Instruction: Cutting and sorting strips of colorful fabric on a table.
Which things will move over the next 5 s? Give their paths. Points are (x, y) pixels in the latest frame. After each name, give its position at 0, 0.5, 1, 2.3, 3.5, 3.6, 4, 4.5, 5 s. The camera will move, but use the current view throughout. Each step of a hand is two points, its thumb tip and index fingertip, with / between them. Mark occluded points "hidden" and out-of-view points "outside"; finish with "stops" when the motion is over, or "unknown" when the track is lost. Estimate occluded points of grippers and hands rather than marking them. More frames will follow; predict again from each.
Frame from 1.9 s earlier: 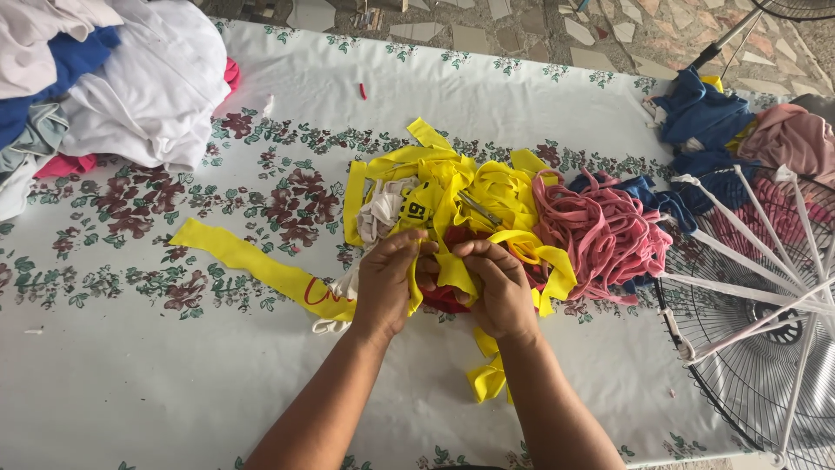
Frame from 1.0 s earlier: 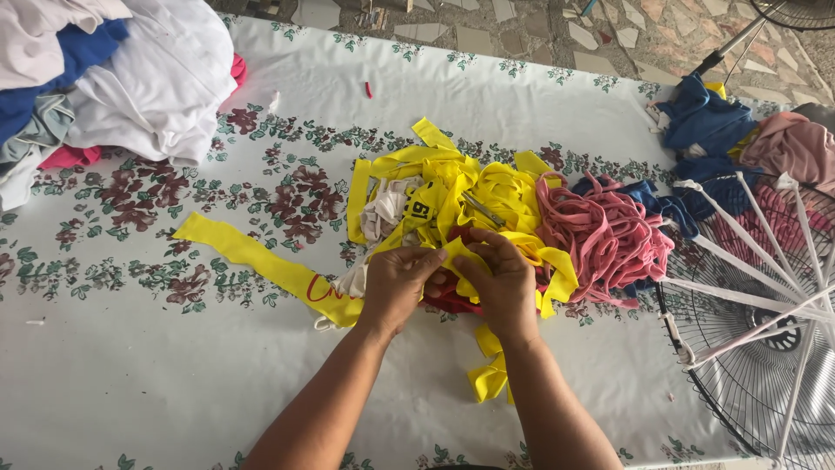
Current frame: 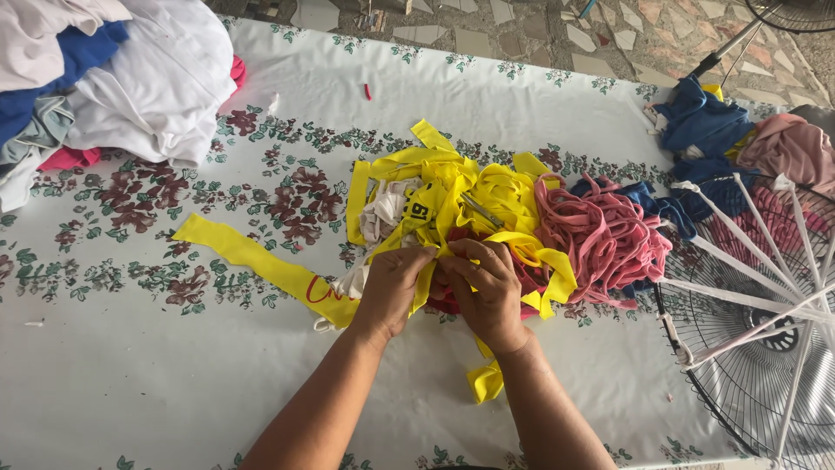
yellow fabric strip: (450, 256) (455, 267) (459, 260) (450, 275) (471, 249) (470, 248) (479, 246) (483, 314) (483, 322)
orange-handled scissors: (494, 218) (494, 218) (494, 218) (494, 218) (494, 218) (494, 218) (535, 221) (494, 267) (485, 277)
left hand: (432, 252)/(438, 257) (444, 265)/(448, 262) (455, 282)/(447, 265) (443, 260)/(444, 263) (439, 263)/(444, 265) (439, 264)/(443, 266) (431, 262)/(438, 261) (435, 269)/(435, 270) (442, 281)/(445, 276)
right hand: (448, 263)/(443, 256) (450, 278)/(449, 264) (458, 272)/(461, 256) (452, 265)/(452, 259) (530, 242)/(518, 233) (525, 250)/(518, 230) (562, 233)/(545, 191) (577, 275)/(511, 254) (546, 285)/(493, 272)

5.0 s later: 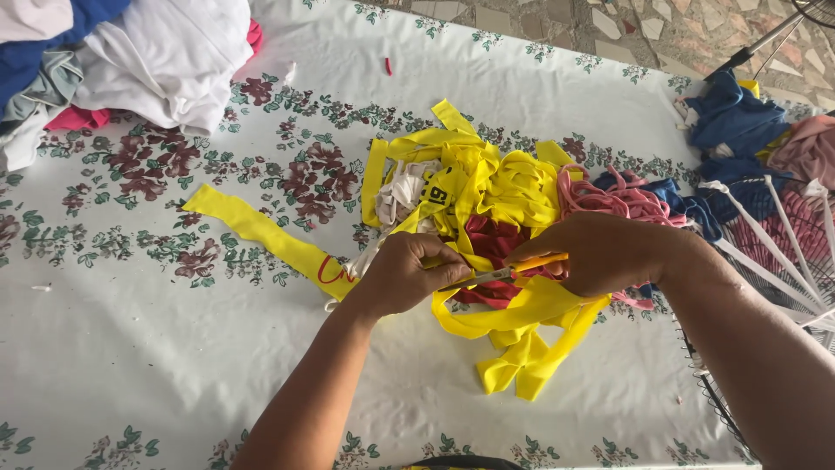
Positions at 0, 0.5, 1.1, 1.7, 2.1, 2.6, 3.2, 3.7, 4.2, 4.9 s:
yellow fabric strip: (498, 317) (499, 326) (499, 319) (501, 315) (503, 310) (493, 260) (458, 254) (459, 255) (469, 268) (467, 268)
orange-handled scissors: (506, 272) (506, 274) (505, 269) (508, 267) (505, 267) (504, 217) (494, 215) stops
left hand: (458, 272)/(462, 267) (458, 274)/(462, 270) (456, 271)/(458, 267) (453, 270)/(457, 264) (452, 264)/(455, 261) (440, 238)/(444, 240) (453, 237)/(453, 243) (461, 245)/(461, 240) (444, 252)/(469, 235) (459, 249)/(463, 245)
right hand: (565, 283)/(510, 266) (554, 283)/(505, 268) (555, 279)/(505, 264) (547, 269)/(508, 262) (546, 270)/(505, 260) (538, 248)/(525, 217) (470, 243)/(468, 236) (476, 236)/(464, 237) (502, 238)/(496, 237) (473, 257)/(476, 249)

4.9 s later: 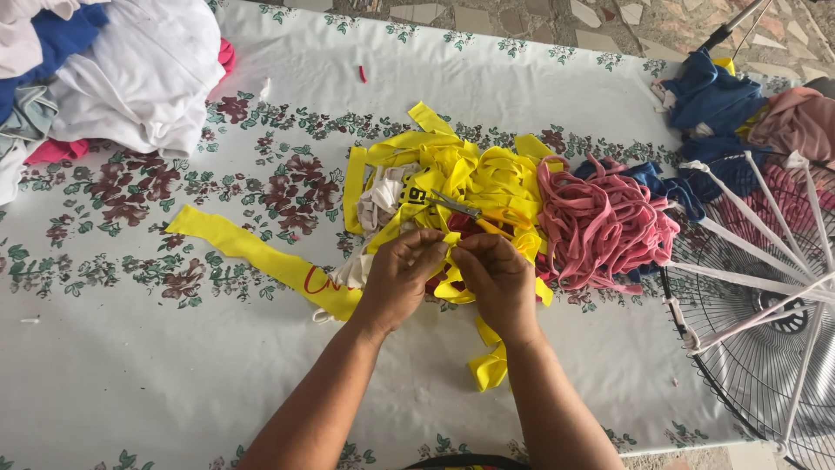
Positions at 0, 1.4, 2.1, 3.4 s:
left hand: (442, 249)/(447, 245) (438, 260)/(442, 258) (412, 219)/(433, 228) (447, 251)/(447, 252)
right hand: (458, 256)/(461, 248) (452, 268)/(452, 263) (456, 272)/(452, 265) (449, 259)/(449, 253)

